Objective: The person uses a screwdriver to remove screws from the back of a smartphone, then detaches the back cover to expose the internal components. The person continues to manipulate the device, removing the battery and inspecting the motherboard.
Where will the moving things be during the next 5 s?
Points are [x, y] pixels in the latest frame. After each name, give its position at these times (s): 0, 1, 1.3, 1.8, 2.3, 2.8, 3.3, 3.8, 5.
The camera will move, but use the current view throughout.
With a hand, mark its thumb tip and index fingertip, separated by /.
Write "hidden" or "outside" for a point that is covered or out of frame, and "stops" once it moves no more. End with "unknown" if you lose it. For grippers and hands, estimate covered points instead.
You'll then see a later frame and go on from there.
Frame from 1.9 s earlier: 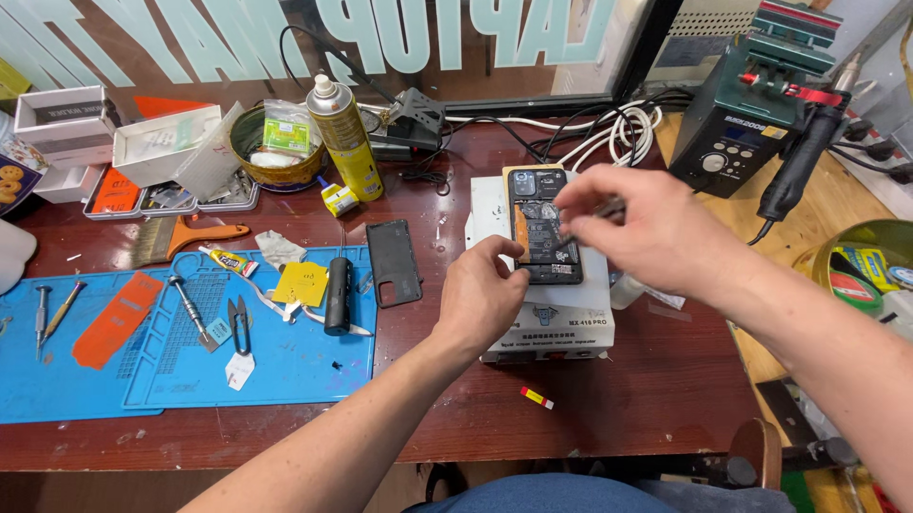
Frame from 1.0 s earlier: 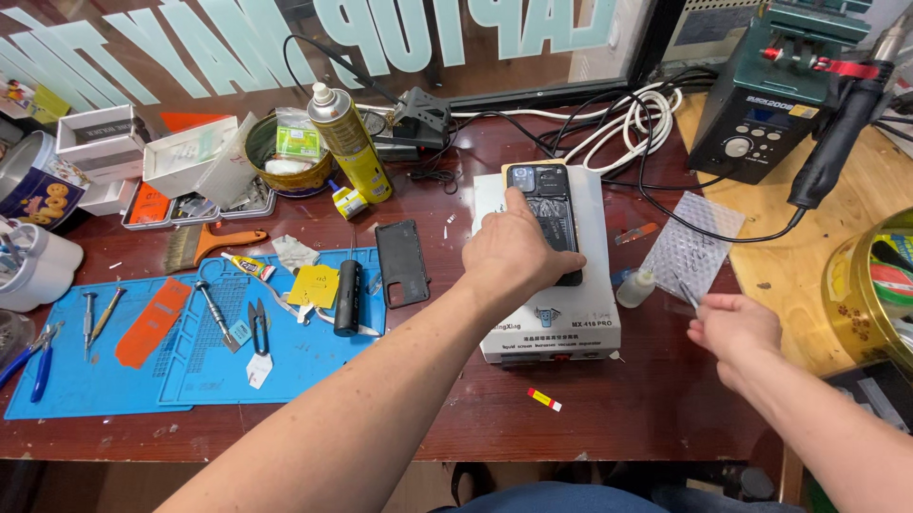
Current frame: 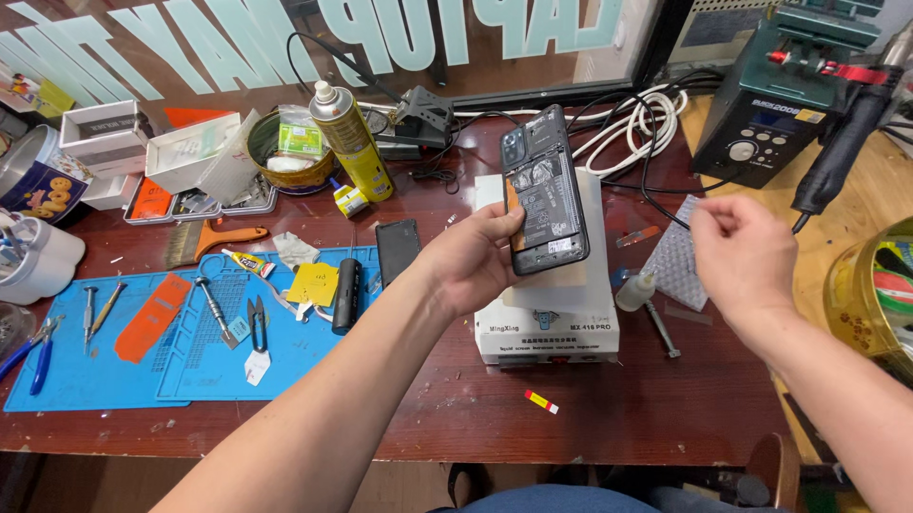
black smartphone with exposed internals: [544, 191] [420, 256] [380, 275] [310, 286] [242, 292] [235, 243] [236, 230] [244, 223] [256, 256]
left hand: [517, 207]/[533, 207] [399, 209]/[447, 229] [358, 238]/[391, 240] [278, 235]/[337, 257] [203, 252]/[255, 276] [185, 192]/[258, 225] [186, 176]/[264, 213] [197, 170]/[266, 210] [228, 210]/[243, 236]
right hand: [696, 212]/[699, 210] [395, 249]/[402, 216] [354, 278]/[362, 249] [310, 253]/[310, 260] [278, 251]/[283, 253] [316, 264]/[321, 274] [339, 273]/[338, 263] [351, 275]/[346, 251] [211, 168]/[218, 156]

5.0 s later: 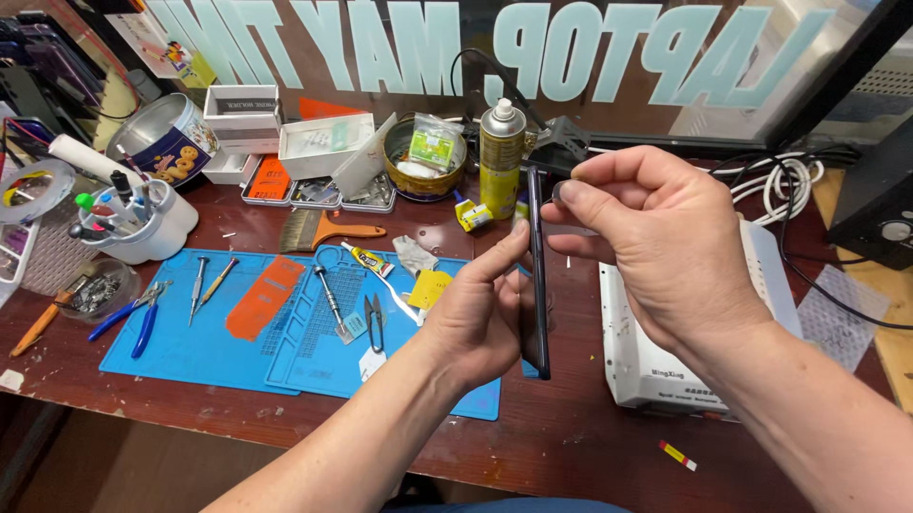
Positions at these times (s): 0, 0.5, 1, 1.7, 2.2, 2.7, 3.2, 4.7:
black smartphone with exposed internals: [536, 274] [550, 256] [543, 260] [561, 283] [541, 311] [515, 309] [508, 291] [470, 279]
thin metal SIM eject pin: [553, 185] [567, 175] [583, 177] [576, 192] [554, 242] [549, 260] hidden hidden
left hand: [517, 222]/[520, 250] [512, 226]/[537, 226] [510, 207]/[564, 220] [553, 231]/[563, 231] [554, 273]/[535, 268] [541, 276]/[523, 272] [541, 298]/[486, 251] [492, 248]/[489, 267]
right hand: [573, 185]/[569, 172] [592, 179]/[589, 171] [608, 187]/[607, 179] [586, 199]/[585, 195] [561, 241]/[566, 241] [557, 247]/[562, 241] [552, 269]/[551, 281] [541, 309]/[535, 291]

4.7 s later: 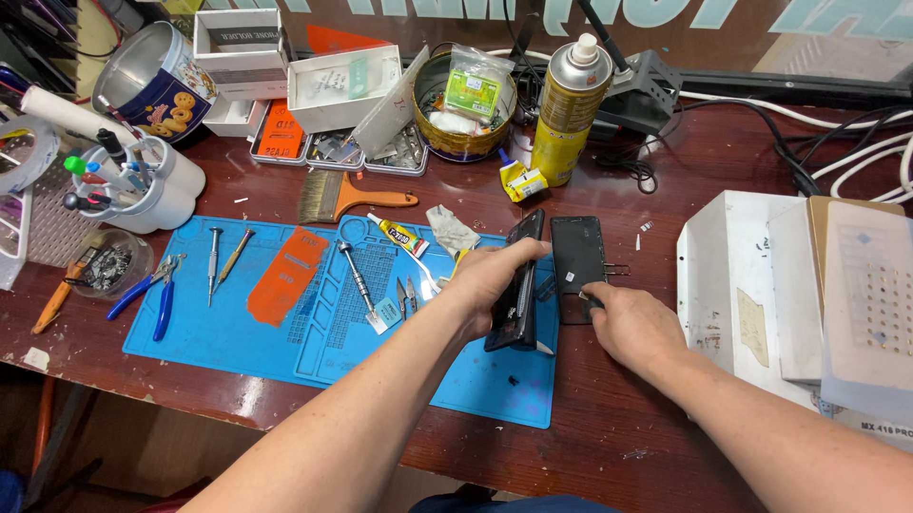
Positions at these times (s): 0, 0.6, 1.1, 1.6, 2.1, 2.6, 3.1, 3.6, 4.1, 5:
black smartphone with exposed internals: [516, 282] [539, 286] [606, 235] [621, 254] [636, 248] [632, 249] [634, 255] [672, 298] [666, 293] [639, 231]
left hand: [545, 247]/[539, 267] [551, 233]/[579, 268] [473, 147]/[570, 185] [654, 198]/[609, 189] [695, 194]/[626, 150] [679, 189]/[627, 160] [700, 208]/[633, 154] [736, 233]/[686, 167] [728, 335]/[679, 169] [612, 125]/[602, 157]
right hand: [595, 312]/[588, 288] [606, 325]/[614, 330] [694, 274]/[703, 258] [689, 316]/[664, 319] [696, 328]/[682, 334] [692, 328]/[674, 321] [697, 332]/[685, 303] [745, 236]/[744, 149] [771, 246]/[756, 242] [754, 254]/[727, 211]

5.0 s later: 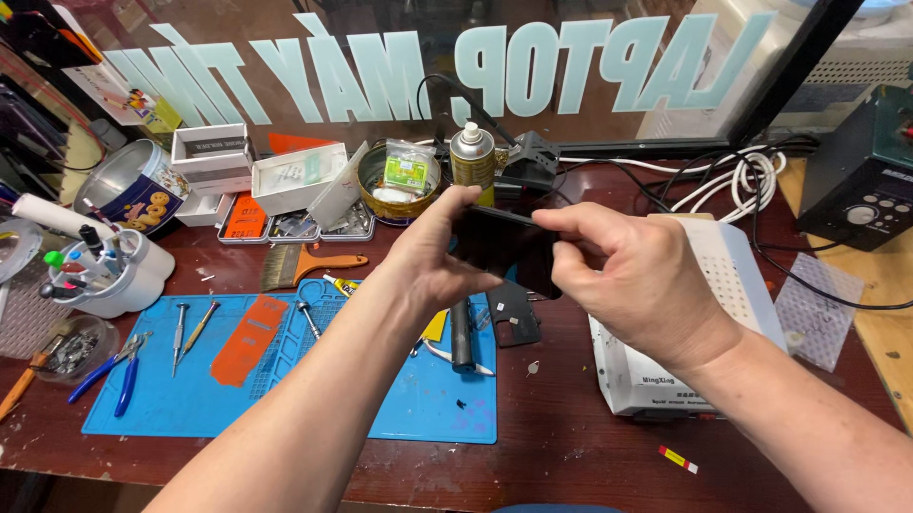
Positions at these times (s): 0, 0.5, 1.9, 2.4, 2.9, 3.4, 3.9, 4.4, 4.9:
black smartphone with exposed internals: [508, 251] [499, 266] [529, 299] [514, 296] [525, 258] [537, 272] [537, 265] [526, 282] [521, 283]
left hand: [479, 181]/[489, 206] [507, 208]/[477, 191] [546, 295]/[519, 201] [538, 313]/[515, 183] [530, 306]/[496, 179] [528, 318]/[527, 224] [514, 295]/[538, 206] [541, 271]/[532, 235] [514, 262]/[512, 246]
right hand: [561, 248]/[543, 224] [552, 294]/[556, 293] [546, 224]/[536, 208] [548, 235]/[543, 233] [564, 245]/[540, 211] [555, 238]/[536, 222] [558, 218]/[552, 223] [530, 245]/[504, 224] [538, 254]/[516, 239]

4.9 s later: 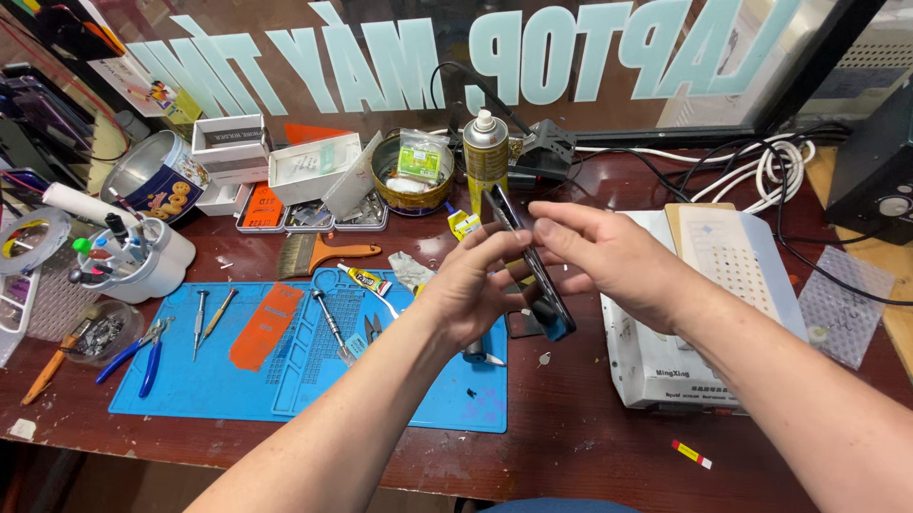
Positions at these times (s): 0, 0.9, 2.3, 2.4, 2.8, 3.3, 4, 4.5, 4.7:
black smartphone with exposed internals: [529, 262] [507, 267] [486, 252] [488, 243] [541, 235] [646, 245] [658, 274] stops
gray precision screwdriver: hidden hidden [814, 390] [814, 390] [814, 390] [814, 390] outside outside outside
left hand: [522, 240]/[521, 225] [489, 233]/[491, 243] [448, 223]/[491, 230] [447, 216]/[497, 223] [503, 192]/[552, 210] [631, 212]/[648, 215] [628, 258]/[632, 270] [632, 277]/[628, 281] [636, 277]/[627, 280]
right hand: [546, 232]/[525, 217] [543, 277]/[523, 280] [521, 303]/[516, 258] [527, 293]/[527, 254] [582, 285]/[577, 258] [834, 376]/[848, 372] outside [835, 238]/[835, 218] [809, 251]/[805, 239]

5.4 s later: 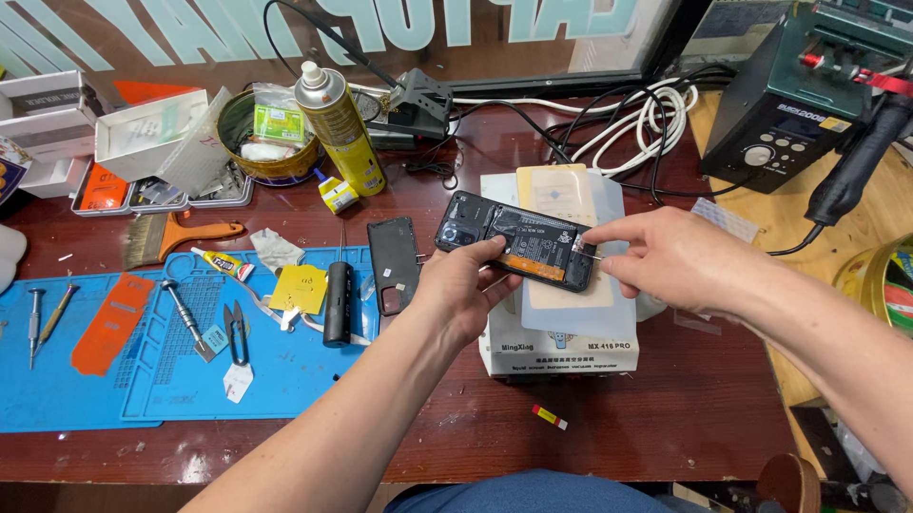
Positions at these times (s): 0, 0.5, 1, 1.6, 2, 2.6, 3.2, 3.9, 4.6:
gray precision screwdriver: [599, 258] hidden hidden hidden hidden [636, 204] [647, 213] [635, 170] [612, 182]
right hand: [599, 267]/[586, 241] [606, 267]/[588, 254] [606, 265]/[584, 244] [596, 263]/[578, 243] [598, 260]/[582, 246] [646, 216]/[631, 208] [642, 227]/[642, 192] [624, 184]/[645, 130] [601, 191]/[620, 122]

